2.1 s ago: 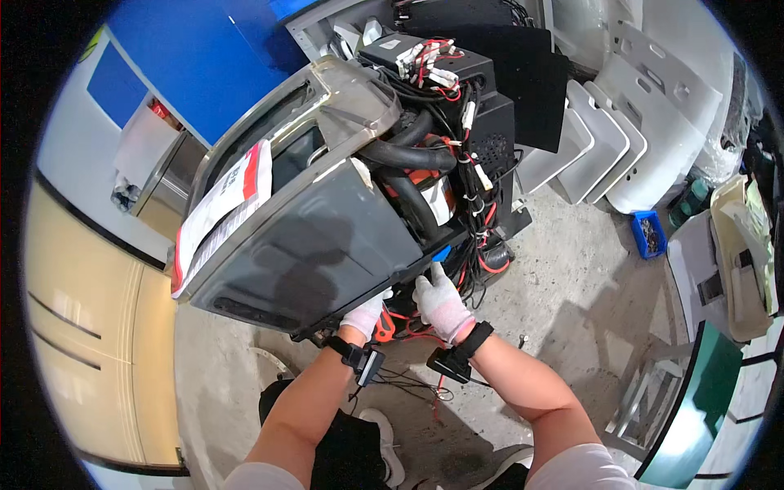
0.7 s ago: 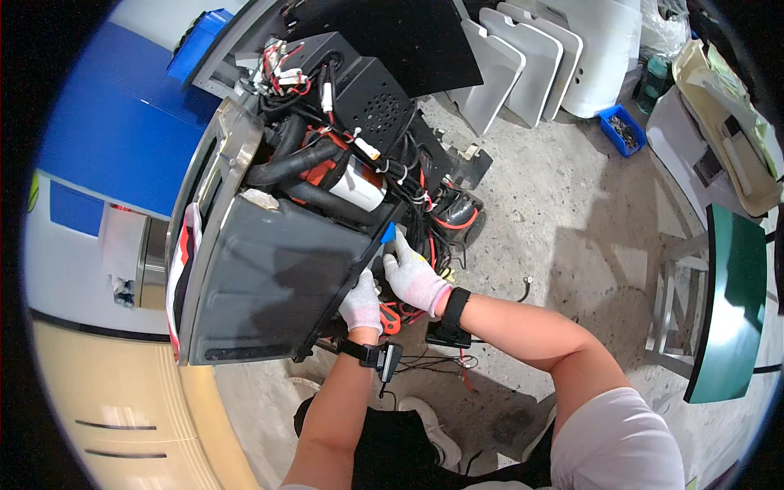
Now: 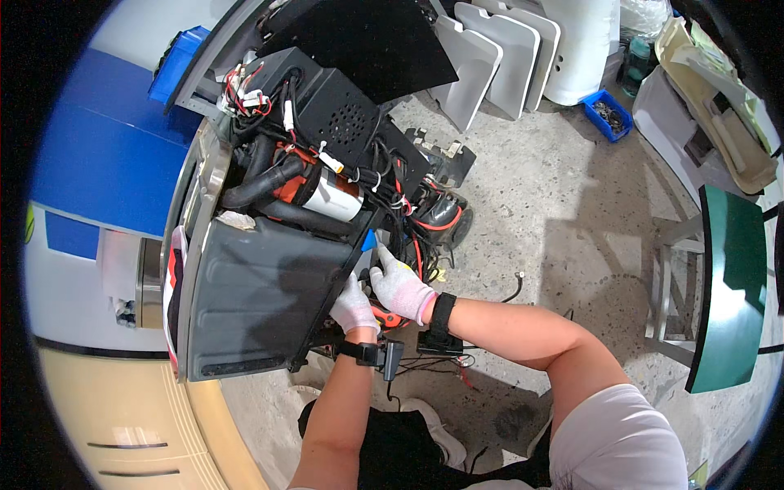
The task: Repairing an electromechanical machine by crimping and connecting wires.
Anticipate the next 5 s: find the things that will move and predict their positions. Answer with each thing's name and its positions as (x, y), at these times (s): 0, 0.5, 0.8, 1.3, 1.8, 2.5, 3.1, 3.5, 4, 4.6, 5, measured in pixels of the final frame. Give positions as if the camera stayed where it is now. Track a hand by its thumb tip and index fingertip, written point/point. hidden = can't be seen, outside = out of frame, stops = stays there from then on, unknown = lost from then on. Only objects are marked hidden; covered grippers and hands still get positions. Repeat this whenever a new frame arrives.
red and black folding hex key set: (385, 316) (379, 322) (371, 318) (366, 321) (370, 320) (377, 322) (384, 316) (382, 316) stops
left hand: (350, 272)/(351, 272) (350, 282)/(352, 283) (335, 285)/(344, 284) (340, 283)/(347, 286) (343, 281)/(348, 280) (349, 279)/(357, 280) (353, 279)/(359, 278) (350, 280)/(357, 281) (357, 280)/(363, 282) (353, 281)/(359, 281) (350, 281)/(363, 286)
right hand: (376, 272)/(377, 249) (378, 273)/(382, 238) (382, 277)/(383, 234) (378, 274)/(383, 238) (396, 287)/(394, 264) (385, 277)/(385, 271) (385, 266)/(382, 247) (384, 268)/(384, 247) (380, 300)/(373, 268) (368, 301)/(372, 265) (371, 294)/(378, 267)

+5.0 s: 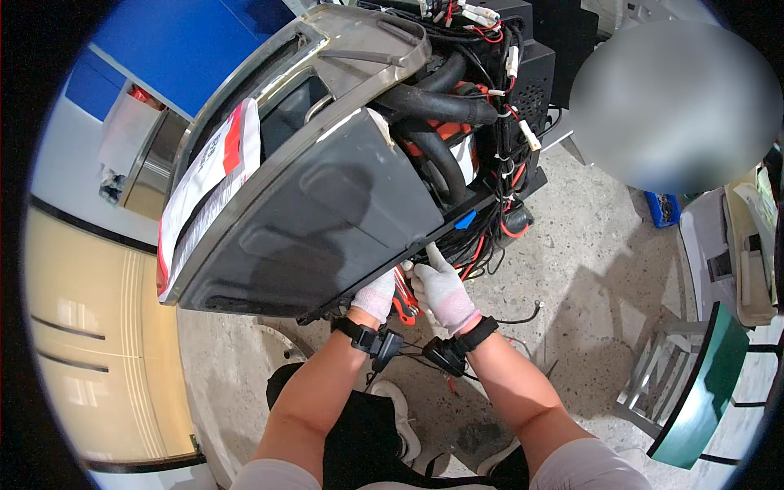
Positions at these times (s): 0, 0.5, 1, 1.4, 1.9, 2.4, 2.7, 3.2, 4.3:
red and black folding hex key set: (403, 298) (405, 301) (391, 303) (386, 298) (382, 298) (397, 307) (399, 313) (401, 309) (394, 304)
left hand: (390, 246)/(400, 256) (398, 249)/(402, 252) (391, 257)/(397, 256) (387, 233)/(391, 232) (382, 245)/(374, 235) (397, 246)/(394, 241) (402, 240)/(396, 240) (402, 251)/(403, 257) (391, 250)/(385, 248)
right hand: (416, 270)/(426, 244) (428, 262)/(424, 241) (416, 256)/(414, 239) (417, 252)/(417, 239) (408, 238)/(413, 229) (419, 250)/(433, 234) (424, 243)/(438, 229) (428, 241)/(440, 227) (424, 246)/(445, 220)

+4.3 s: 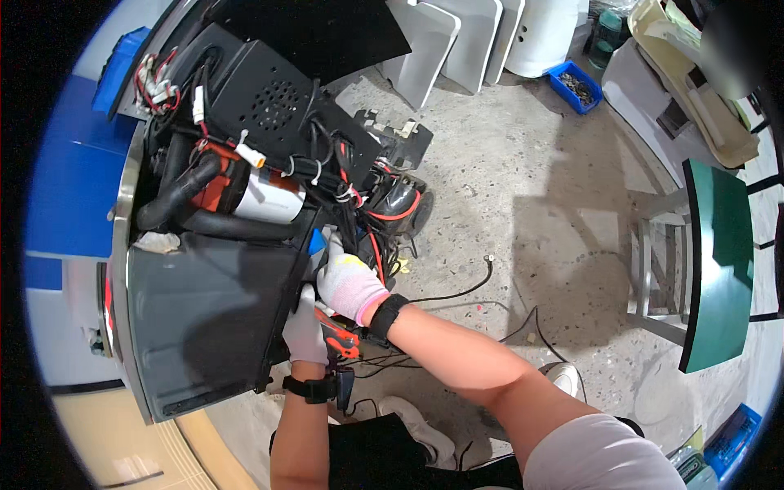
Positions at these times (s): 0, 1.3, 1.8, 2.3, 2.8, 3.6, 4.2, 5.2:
red and black folding hex key set: (337, 334) (341, 337) (403, 373) (412, 369) (415, 385) (391, 415) (381, 419) (398, 406)
left hand: (306, 289)/(305, 288) (315, 289)/(316, 287) (375, 309)/(365, 279) (401, 312)/(399, 285) (411, 332)/(407, 312) (392, 364)/(401, 349) (380, 372)/(386, 357) (401, 356)/(409, 344)
right hand: (322, 274)/(334, 237) (330, 264)/(334, 266) (470, 114)/(415, 154) (547, 193)/(547, 193) (580, 132)/(569, 134) (396, 336)/(402, 336) (319, 273)/(313, 238) (329, 275)/(329, 251)

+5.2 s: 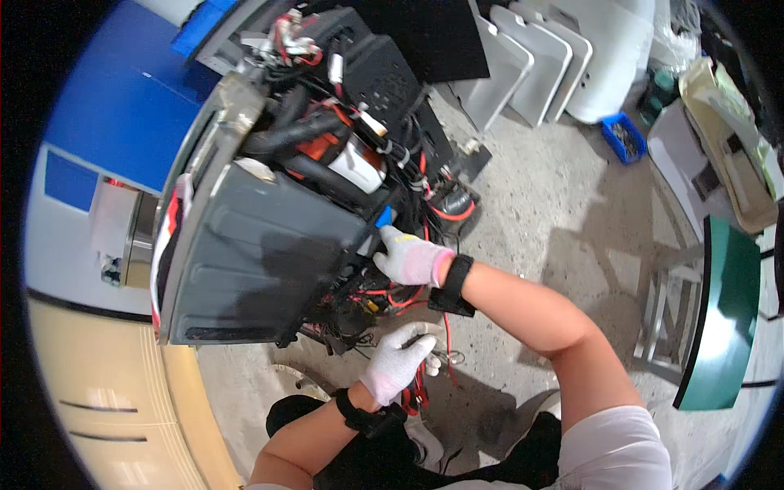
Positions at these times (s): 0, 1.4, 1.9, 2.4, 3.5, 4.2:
red and black folding hex key set: (414, 387) (477, 276) (494, 343) (479, 367) (469, 318) (498, 334)
left hand: (430, 340)/(438, 332) (458, 233)/(472, 238) (502, 313)/(501, 318) (485, 348)/(484, 343) (477, 315)/(479, 312) (514, 355)/(500, 314)
right hand: (379, 255)/(382, 235) (477, 317)/(498, 318) (606, 310)/(604, 295) (519, 350)/(516, 351) (483, 336)/(486, 323) (528, 295)/(505, 297)

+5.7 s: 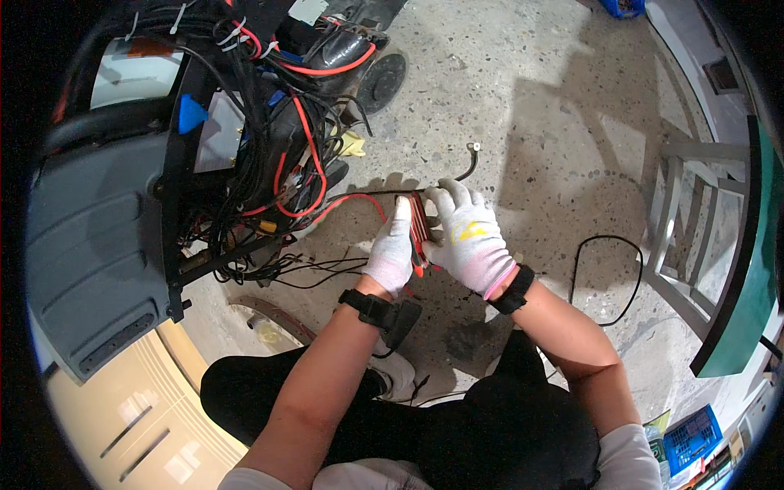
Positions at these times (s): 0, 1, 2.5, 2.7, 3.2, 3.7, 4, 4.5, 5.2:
red and black folding hex key set: (415, 230) (398, 213) (384, 202) (386, 198) (395, 194) (395, 190) (400, 188) (383, 205) (393, 176)
left hand: (398, 198)/(425, 210) (392, 190)/(389, 181) (385, 180)/(377, 176) (389, 183)/(381, 183) (393, 171)/(385, 171) (372, 168)/(393, 163) (369, 166)/(396, 167) (375, 173)/(394, 175) (367, 170)/(390, 162)
right hand: (433, 241)/(436, 191) (378, 186)/(376, 181) (354, 175)/(361, 174) (356, 171)/(371, 175) (397, 183)/(396, 215) (385, 204)/(398, 209) (390, 211)/(413, 190) (374, 207)/(390, 214) (410, 193)/(420, 169)

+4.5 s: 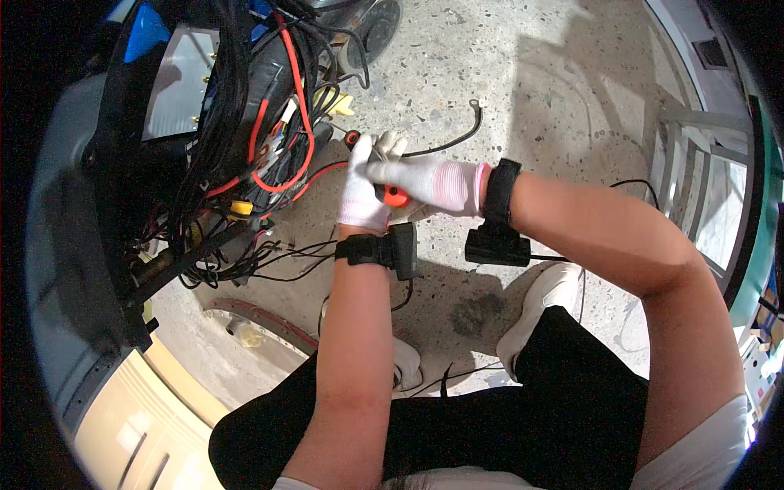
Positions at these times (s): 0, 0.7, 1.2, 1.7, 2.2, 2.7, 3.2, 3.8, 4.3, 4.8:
red and black folding hex key set: (377, 171) (386, 137) (383, 162) (370, 159) (395, 160) (381, 145) (377, 146) (372, 152) (384, 118) (381, 149)
left hand: (363, 136)/(386, 137) (355, 133)/(380, 124) (374, 137)/(393, 133) (361, 130)/(375, 131) (335, 138)/(355, 129) (335, 118)/(350, 115) (327, 121)/(343, 117) (327, 120)/(341, 114) (358, 128)/(382, 123) (337, 121)/(363, 118)
right hand: (371, 173)/(386, 182) (408, 156)/(418, 128) (386, 156)/(391, 184) (387, 168)/(392, 138) (414, 189)/(425, 163) (400, 176)/(415, 154) (392, 180)/(410, 164) (377, 170)/(404, 183) (402, 133)/(407, 108) (382, 183)/(410, 162)

